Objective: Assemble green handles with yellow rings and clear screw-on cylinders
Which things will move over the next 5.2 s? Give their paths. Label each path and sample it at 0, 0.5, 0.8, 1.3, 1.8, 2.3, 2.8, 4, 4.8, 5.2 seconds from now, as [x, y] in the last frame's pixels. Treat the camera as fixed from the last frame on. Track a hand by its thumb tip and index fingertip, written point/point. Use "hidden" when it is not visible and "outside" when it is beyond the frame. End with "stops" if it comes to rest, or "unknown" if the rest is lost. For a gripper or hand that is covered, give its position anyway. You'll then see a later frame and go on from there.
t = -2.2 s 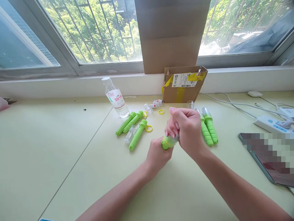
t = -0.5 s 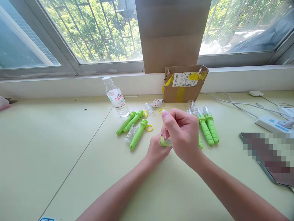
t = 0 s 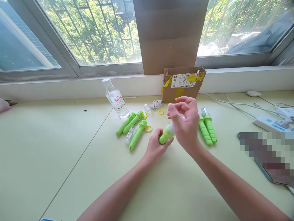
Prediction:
green handle with clear cylinder: [166, 135] [173, 131] [182, 135] [187, 139] [190, 137] [186, 130] stops
yellow ring: [148, 129] [148, 129] [148, 129] [148, 129] [148, 129] [151, 127] [162, 132] [166, 135] [172, 133] [171, 132]
green handle: [137, 135] [137, 135] [137, 135] [137, 135] [137, 135] [137, 135] [137, 135] [137, 135] [135, 141] [140, 140]
left hand: [173, 139]/[169, 134] [176, 140]/[172, 138] [174, 141]/[174, 138] [173, 142]/[174, 140] [166, 139]/[166, 134] [163, 139]/[162, 134] [163, 139]/[167, 141] [168, 138]/[166, 128] [154, 132]/[151, 123] [156, 134]/[156, 128]
right hand: [168, 108]/[174, 104] [169, 117]/[172, 115] [175, 118]/[178, 110] [178, 120]/[179, 117] [181, 115]/[182, 114] [166, 121]/[166, 118] [168, 133]/[161, 133] [170, 134]/[170, 129] stops

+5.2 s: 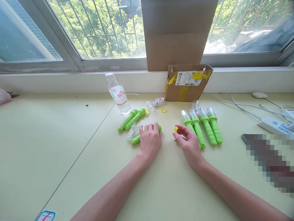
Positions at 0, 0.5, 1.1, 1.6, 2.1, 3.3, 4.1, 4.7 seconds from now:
green handle: [142, 137] [152, 133] [156, 137] [156, 137] [157, 138] stops
left hand: [158, 132]/[158, 126] [168, 134]/[171, 129] [170, 135]/[172, 130] [170, 135]/[172, 129] [169, 134]/[172, 127] [167, 135]/[171, 129] [170, 136]/[173, 130] [171, 137]/[173, 131]
right hand: [174, 132]/[175, 127] [173, 132]/[175, 125] [172, 134]/[172, 126] [173, 134]/[170, 127] [172, 135]/[170, 129] [172, 139]/[169, 127] [172, 137]/[172, 129] [172, 137]/[176, 137]

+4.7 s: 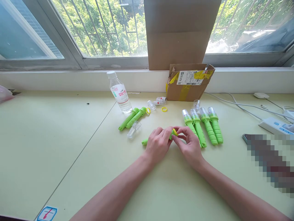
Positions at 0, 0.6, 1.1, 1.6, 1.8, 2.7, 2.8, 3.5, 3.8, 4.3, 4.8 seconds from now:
yellow ring: [175, 132] [177, 134] [176, 133] [175, 132] [176, 132] [181, 129] [181, 129] [180, 129] [180, 129] [181, 129] [182, 128]
green handle: [159, 138] [160, 138] [160, 139] [160, 140] [160, 139] [174, 132] [174, 132] [173, 131] stops
left hand: [172, 136]/[174, 130] [172, 137]/[177, 131] [171, 136]/[176, 130] [167, 137]/[177, 130] [169, 137]/[178, 130] [173, 136]/[171, 130] [173, 136]/[171, 130] [173, 137]/[169, 130] [172, 137]/[167, 135] [167, 132]/[168, 134] [172, 136]/[170, 131]
right hand: [173, 136]/[177, 136] [174, 136]/[177, 137] [173, 136]/[177, 136] [170, 137]/[178, 135] [170, 137]/[179, 135] [176, 132]/[185, 133] [176, 132]/[184, 133] [174, 133]/[182, 133] [173, 133]/[181, 133] [176, 132]/[182, 132] [177, 131]/[184, 131]

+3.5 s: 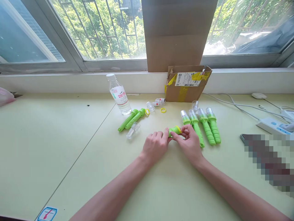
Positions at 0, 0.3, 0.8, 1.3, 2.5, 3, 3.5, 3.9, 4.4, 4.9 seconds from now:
green handle: [171, 132] [171, 132] [169, 133] [169, 133] [168, 131] [167, 131] [166, 134] [167, 132] stops
left hand: [171, 137]/[167, 130] [171, 137]/[166, 135] [166, 132]/[166, 134] [171, 137]/[168, 132] [168, 134]/[166, 134] [167, 133]/[166, 136] [169, 130]/[164, 138] [169, 137]/[166, 132] [168, 135]/[166, 133] [168, 134]/[165, 134]

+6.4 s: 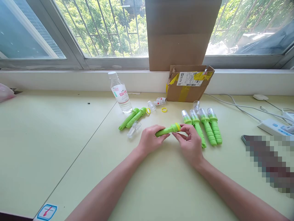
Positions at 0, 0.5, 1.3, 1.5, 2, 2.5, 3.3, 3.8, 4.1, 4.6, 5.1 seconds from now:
left hand: [169, 135]/[167, 132] [169, 135]/[168, 133] [170, 133]/[169, 135] [170, 132]/[168, 136] [172, 139]/[165, 134] [169, 134]/[163, 139] [171, 137]/[160, 137] [169, 136]/[160, 142] [169, 134]/[159, 140] [170, 133]/[163, 142] [171, 139]/[163, 136]

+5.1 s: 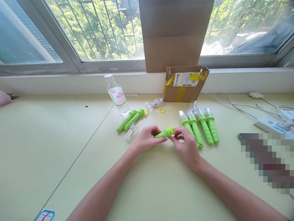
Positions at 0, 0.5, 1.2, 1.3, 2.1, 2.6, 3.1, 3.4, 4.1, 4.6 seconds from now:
left hand: [168, 139]/[160, 138] [166, 137]/[160, 139] [166, 137]/[163, 141] [166, 136]/[162, 141] [164, 135]/[161, 134] [165, 136]/[161, 137] stops

